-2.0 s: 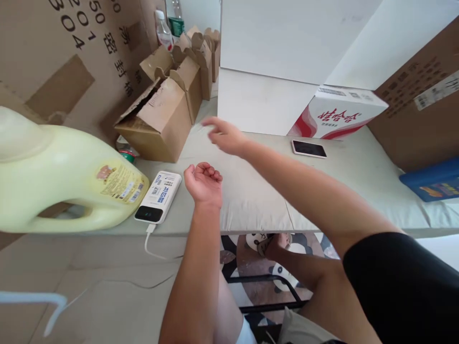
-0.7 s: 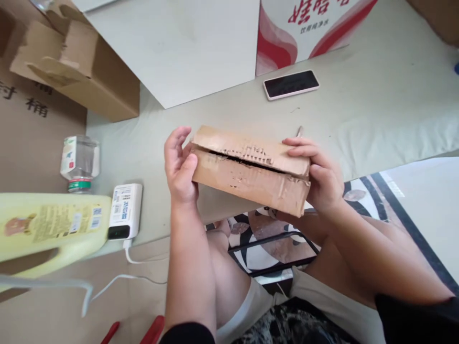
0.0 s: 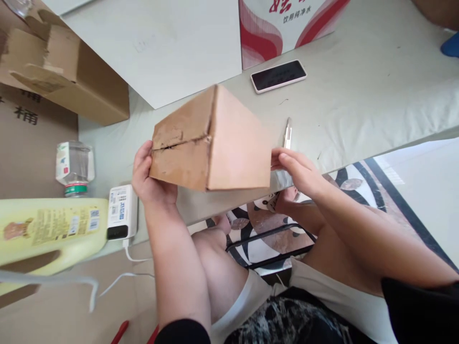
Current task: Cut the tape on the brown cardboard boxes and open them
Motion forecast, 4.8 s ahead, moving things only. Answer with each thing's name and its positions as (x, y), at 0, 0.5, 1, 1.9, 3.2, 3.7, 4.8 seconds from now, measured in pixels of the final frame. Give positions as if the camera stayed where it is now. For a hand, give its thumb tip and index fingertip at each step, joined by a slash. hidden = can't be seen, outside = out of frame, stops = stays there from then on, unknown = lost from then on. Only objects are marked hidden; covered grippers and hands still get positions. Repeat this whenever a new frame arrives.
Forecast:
brown cardboard box: (212, 141) (231, 117) (253, 108) (255, 106) (237, 142) (231, 145) (233, 143)
white utility knife: (288, 137) (288, 137) (288, 137) (288, 137) (287, 142) (273, 220) (263, 234)
left hand: (151, 155)/(149, 145) (185, 148)/(190, 155) (204, 172)/(214, 148) unknown
right hand: (276, 153)/(262, 156) (273, 181)/(262, 138) (271, 172)/(276, 136) (273, 192)/(266, 153) (285, 158)/(281, 155) (308, 312)/(264, 257) (286, 340)/(244, 228)

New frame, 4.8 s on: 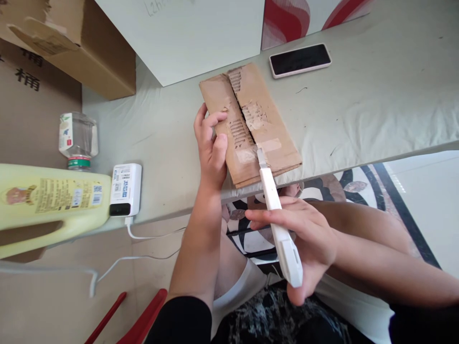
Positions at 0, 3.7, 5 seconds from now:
white utility knife: (278, 220) (292, 214) (287, 204)
right hand: (292, 326)/(257, 212) (298, 312)/(279, 210) (295, 297)/(276, 203)

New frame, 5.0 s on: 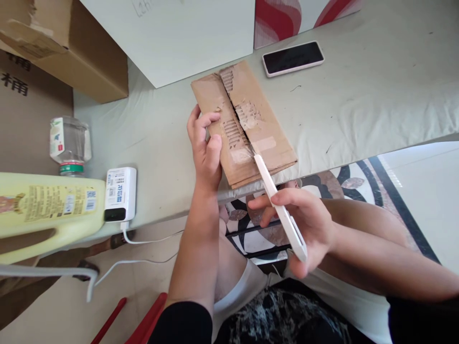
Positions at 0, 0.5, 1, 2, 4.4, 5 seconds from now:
brown cardboard box: (243, 124) hidden hidden (245, 111) (245, 142) (239, 95)
white utility knife: (280, 206) (311, 260) (308, 120) hidden hidden hidden
right hand: (292, 301)/(270, 205) outside/(283, 260) (298, 144)/(297, 123) (286, 151)/(280, 128) (343, 102)/(332, 115) (301, 121)/(304, 133)

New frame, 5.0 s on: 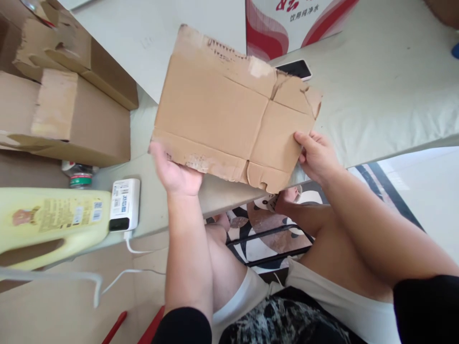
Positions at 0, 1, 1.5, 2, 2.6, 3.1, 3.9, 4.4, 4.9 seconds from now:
brown cardboard box: (233, 113) outside outside hidden hidden hidden hidden hidden hidden
brown cardboard box: (73, 119) (73, 119) (73, 119) (73, 119) (89, 124) (207, 158) (236, 146) (240, 156) (239, 157)
left hand: (158, 139)/(183, 128) (164, 144)/(177, 153) (172, 138)/(182, 145) (140, 159)/(148, 167) (118, 176)/(124, 181) (79, 195)/(99, 183) (169, 150)/(187, 154) (184, 152)/(179, 144) (182, 152)/(181, 137)
right hand: (290, 134)/(295, 144) outside (407, 23)/(395, 35) (254, 97)/(251, 98) (80, 160)/(60, 157) (238, 172)/(234, 171) (291, 158)/(317, 125) (303, 163)/(279, 149) (282, 172)/(285, 142)

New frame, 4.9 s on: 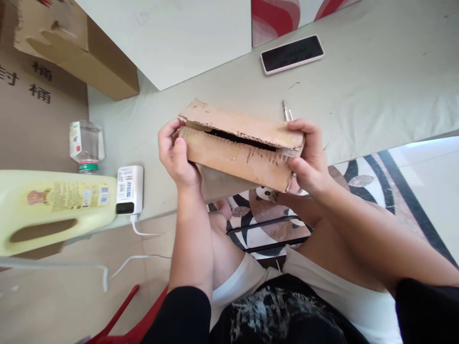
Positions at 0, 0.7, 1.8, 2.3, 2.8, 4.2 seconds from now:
brown cardboard box: (240, 146) (241, 145) (245, 143) (214, 103) (256, 83) (235, 125)
left hand: (177, 137)/(178, 122) (182, 142)/(180, 127) (177, 137)/(186, 129) unknown
right hand: (280, 159)/(286, 128) (303, 155)/(285, 135) (306, 144)/(289, 122) (282, 160)/(255, 144) (290, 145)/(283, 117) (276, 162)/(265, 142)

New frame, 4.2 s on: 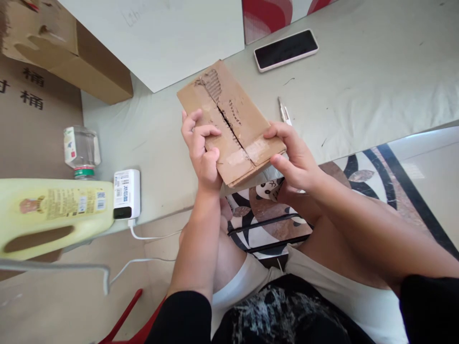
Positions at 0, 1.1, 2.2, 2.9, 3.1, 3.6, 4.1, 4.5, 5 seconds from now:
white utility knife: (285, 114) (297, 128) (267, 216) (271, 217) (272, 220) (284, 229) (298, 237) (291, 247) (335, 174)
right hand: (271, 161)/(260, 140) (291, 143)/(279, 128) (242, 217)/(251, 212) (245, 211)/(256, 212) (247, 214)/(258, 214) (256, 213)/(266, 218) (268, 216)/(277, 226) (269, 238)/(274, 236) (305, 170)/(306, 169)

